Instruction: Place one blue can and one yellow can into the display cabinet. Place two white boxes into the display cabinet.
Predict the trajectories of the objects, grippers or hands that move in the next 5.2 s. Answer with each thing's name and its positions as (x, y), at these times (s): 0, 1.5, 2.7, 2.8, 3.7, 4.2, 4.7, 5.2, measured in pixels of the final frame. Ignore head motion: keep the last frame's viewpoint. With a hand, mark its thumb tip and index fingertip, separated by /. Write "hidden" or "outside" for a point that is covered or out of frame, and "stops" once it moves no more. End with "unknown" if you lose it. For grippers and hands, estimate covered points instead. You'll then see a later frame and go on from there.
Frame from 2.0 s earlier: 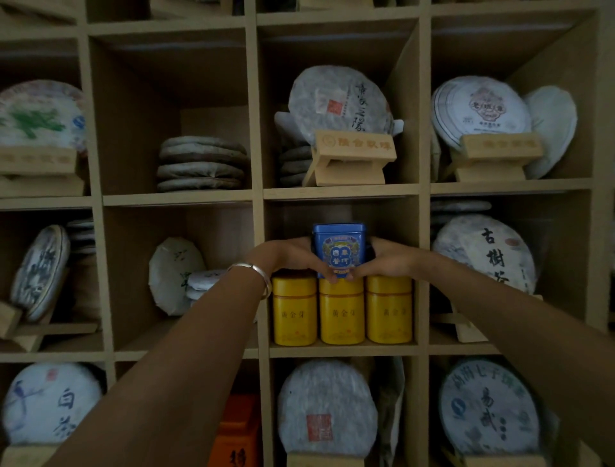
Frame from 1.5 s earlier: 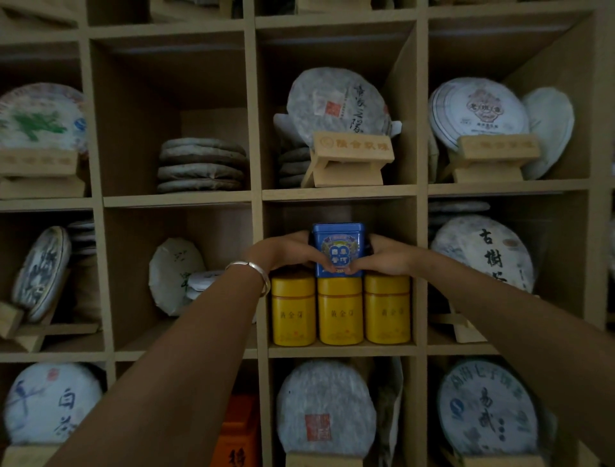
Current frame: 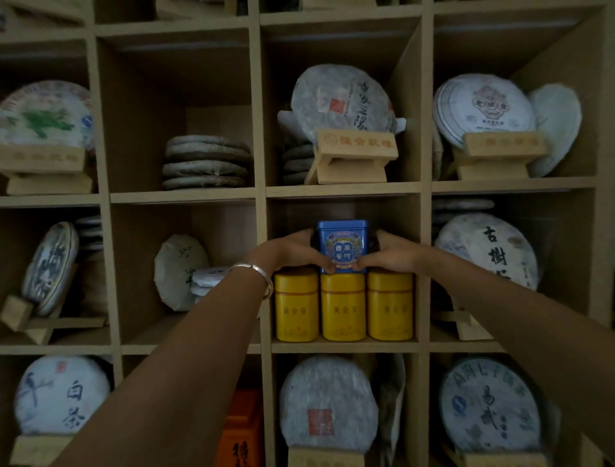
left hand: (334, 271)/(329, 241) (316, 288)/(313, 283) unknown
right hand: (349, 265)/(357, 241) (405, 287)/(406, 266) unknown

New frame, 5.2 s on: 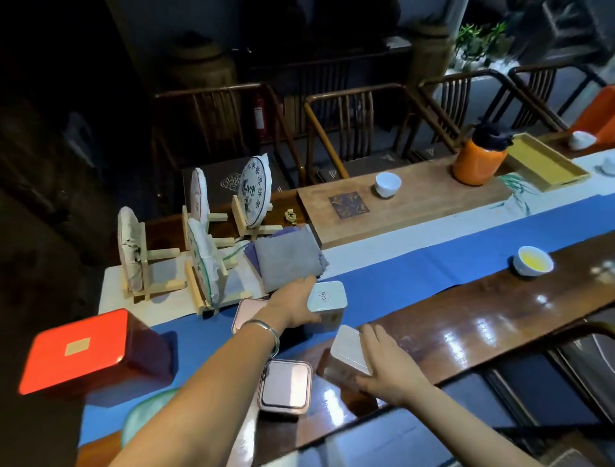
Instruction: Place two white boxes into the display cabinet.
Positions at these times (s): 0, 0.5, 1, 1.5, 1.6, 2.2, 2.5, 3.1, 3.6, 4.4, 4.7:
greenish-white tea tin with gold label: (327, 306) (290, 259) outside hidden hidden hidden hidden hidden hidden hidden hidden
white tea tin with black calligraphy: (348, 358) (357, 259) (10, 280) hidden hidden hidden hidden hidden hidden hidden hidden
left hand: (322, 318)/(314, 290) (284, 262)/(275, 232) outside unknown
right hand: (343, 375)/(360, 344) (364, 267)/(354, 219) (25, 275)/outside unknown

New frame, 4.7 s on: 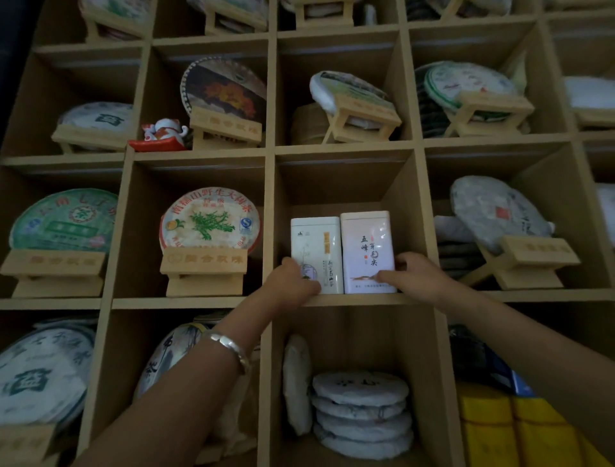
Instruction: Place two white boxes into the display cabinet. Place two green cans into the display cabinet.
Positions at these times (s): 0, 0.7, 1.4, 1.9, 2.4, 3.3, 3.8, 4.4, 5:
left hand: (319, 284)/(297, 264) (321, 291)/(292, 259) (374, 416)/(350, 399) outside unknown
right hand: (373, 275)/(381, 266) (373, 275)/(384, 262) (423, 385)/(427, 347) outside unknown

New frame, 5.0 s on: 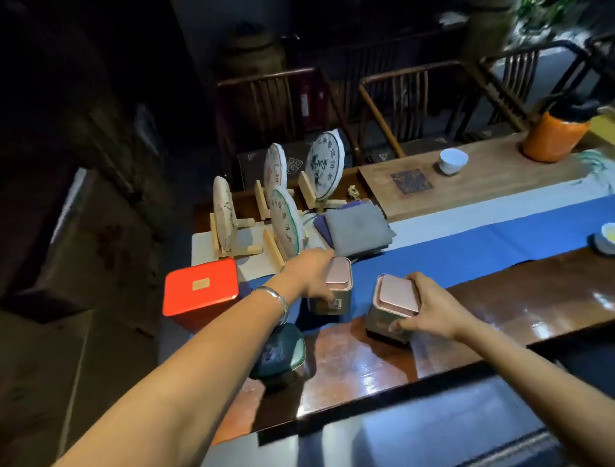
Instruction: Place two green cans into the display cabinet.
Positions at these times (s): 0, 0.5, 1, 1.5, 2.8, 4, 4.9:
small gray-green tin with pink lid: (332, 286) (216, 265) hidden hidden hidden hidden hidden
small gray-green tin with pink lid: (393, 307) (287, 230) outside hidden hidden hidden hidden
left hand: (335, 301)/(331, 263) (219, 288)/(207, 226) unknown
right hand: (394, 328)/(402, 284) (278, 252)/(285, 201) unknown

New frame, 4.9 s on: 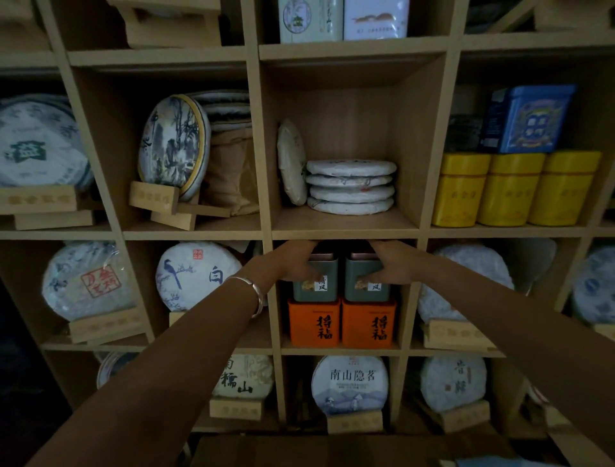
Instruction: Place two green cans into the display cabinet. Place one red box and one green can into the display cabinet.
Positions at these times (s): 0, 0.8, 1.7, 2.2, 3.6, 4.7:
left hand: (322, 277)/(326, 243) (317, 272)/(323, 242) (316, 294)/(321, 272) outside unknown
right hand: (359, 281)/(355, 241) (374, 276)/(363, 240) (407, 298)/(409, 258) unknown

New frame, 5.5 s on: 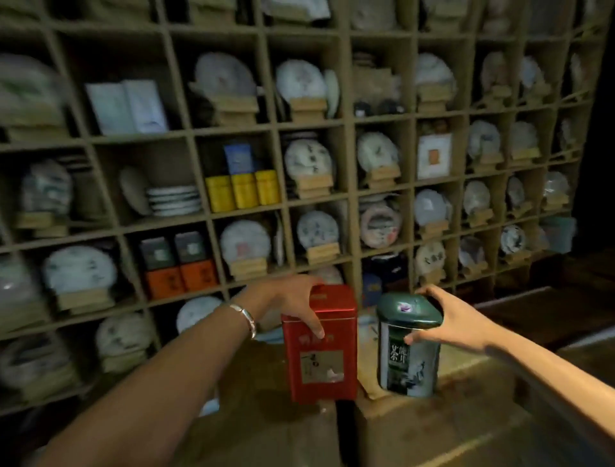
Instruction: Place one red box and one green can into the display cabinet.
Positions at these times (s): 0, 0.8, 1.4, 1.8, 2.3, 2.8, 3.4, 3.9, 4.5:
tall red tea tin: (321, 343) (119, 237) (140, 191) (137, 195) (140, 198) stops
dark green rounded tea can: (408, 345) (184, 226) (182, 189) (174, 188) (177, 191) stops
left hand: (324, 336)/(330, 292) (110, 218)/(121, 198) (134, 176)/(138, 158) (129, 182)/(136, 168) (132, 181)/(142, 165) (137, 185)/(142, 165) stops
right hand: (406, 342)/(411, 300) (176, 215)/(185, 199) (177, 182)/(181, 167) (170, 182)/(174, 165) (169, 184)/(175, 165) (178, 187)/(178, 169) (178, 186)/(173, 172) stops

